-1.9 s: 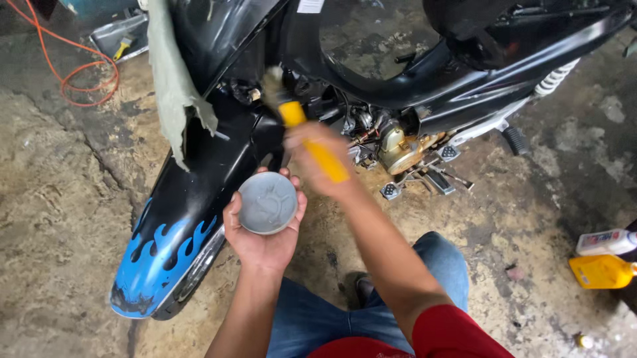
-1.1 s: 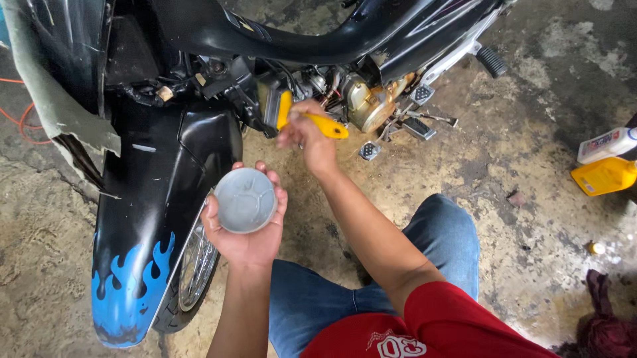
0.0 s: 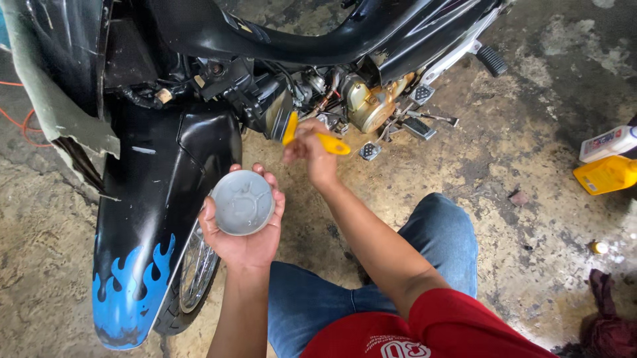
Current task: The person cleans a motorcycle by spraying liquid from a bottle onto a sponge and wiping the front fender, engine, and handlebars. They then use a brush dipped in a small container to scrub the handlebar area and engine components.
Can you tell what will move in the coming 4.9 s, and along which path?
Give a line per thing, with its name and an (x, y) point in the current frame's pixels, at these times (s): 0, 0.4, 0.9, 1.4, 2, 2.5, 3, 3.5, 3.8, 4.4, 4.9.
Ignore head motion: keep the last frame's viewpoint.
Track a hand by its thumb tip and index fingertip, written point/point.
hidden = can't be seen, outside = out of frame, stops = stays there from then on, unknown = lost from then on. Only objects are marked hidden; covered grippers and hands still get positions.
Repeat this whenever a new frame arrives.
yellow-handled paintbrush: (301, 133) (324, 115) (385, 101) (370, 87) (357, 113) (363, 98) (352, 112) (358, 105) (329, 138) (323, 160) (345, 149)
small round gray container: (242, 203) (256, 192) (303, 183) (327, 154) (331, 141) (323, 119) (300, 144) (285, 155) (280, 166) (275, 165) (282, 157)
left hand: (204, 202)/(236, 169) (218, 187)/(251, 157) (274, 177)/(301, 152) (301, 153)/(316, 131) (309, 141)/(316, 119) (298, 120)/(308, 96) (276, 145)/(288, 123) (259, 161)/(270, 136) (253, 172)/(262, 143) (251, 172)/(260, 144) (257, 165)/(268, 136)
right hand: (312, 133)/(307, 128) (319, 119)/(315, 116) (393, 97)/(387, 99) (381, 88)/(375, 89) (353, 120)/(352, 116) (371, 112)/(367, 105) (355, 133)/(352, 127) (353, 128)/(349, 123) (330, 152)/(328, 147) (330, 173)/(325, 168) (348, 162)/(345, 155)

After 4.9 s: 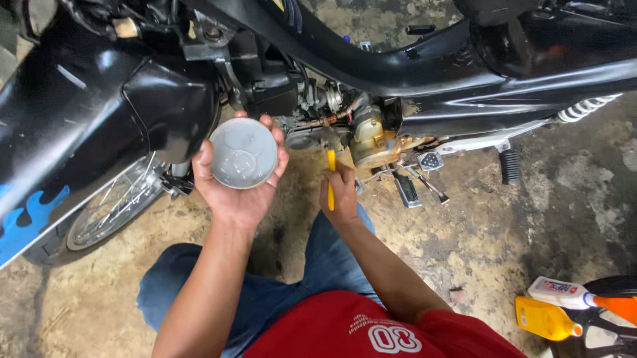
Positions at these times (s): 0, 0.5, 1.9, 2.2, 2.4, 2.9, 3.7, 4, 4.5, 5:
yellow-handled paintbrush: (331, 167) (298, 174) (318, 135) (323, 117) (322, 118) (331, 122) (326, 87) (305, 87) (248, 188) (205, 249)
small round gray container: (243, 153) (243, 156) (243, 155) (245, 157) (249, 159) (255, 157) (251, 166) (233, 183) (149, 256) (152, 240)
left hand: (206, 146)/(243, 119) (199, 148)/(237, 119) (205, 151)/(240, 121) (206, 154)/(242, 123) (211, 154)/(245, 124) (216, 151)/(250, 122) (208, 158)/(243, 127) (190, 182)/(223, 148) (94, 277)/(126, 224) (106, 240)/(136, 219)
right hand: (326, 181)/(327, 173) (289, 190)/(288, 169) (316, 152)/(315, 147) (321, 136)/(319, 130) (320, 136)/(319, 130) (323, 135)/(323, 130) (315, 81)/(315, 81) (295, 93)/(295, 91) (217, 186)/(213, 189) (180, 224)/(185, 237)

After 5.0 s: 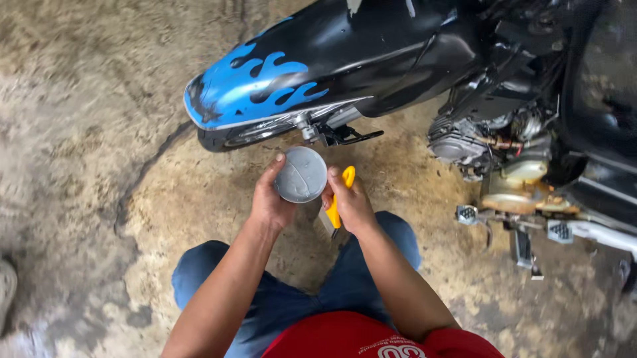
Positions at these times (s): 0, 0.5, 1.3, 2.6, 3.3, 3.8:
yellow-handled paintbrush: (337, 203) (307, 201) (281, 145) (273, 135) (275, 163) (270, 162)
small round gray container: (300, 174) (289, 163) (272, 100) (265, 125) (264, 149) (264, 149)
spoked front wheel with blue-flame fender: (289, 114) (300, 110) (293, 73) (287, 48) (280, 49) (274, 49)
left hand: (278, 156)/(297, 150) (258, 137)/(237, 117) (248, 56)/(239, 17) (260, 22)/outside (254, 15)/outside (252, 16)/outside
right hand: (331, 172)/(324, 184) (307, 168)/(304, 172) (287, 113)/(284, 118) (272, 118)/(272, 129) (287, 138)/(292, 148) (282, 145)/(280, 160)

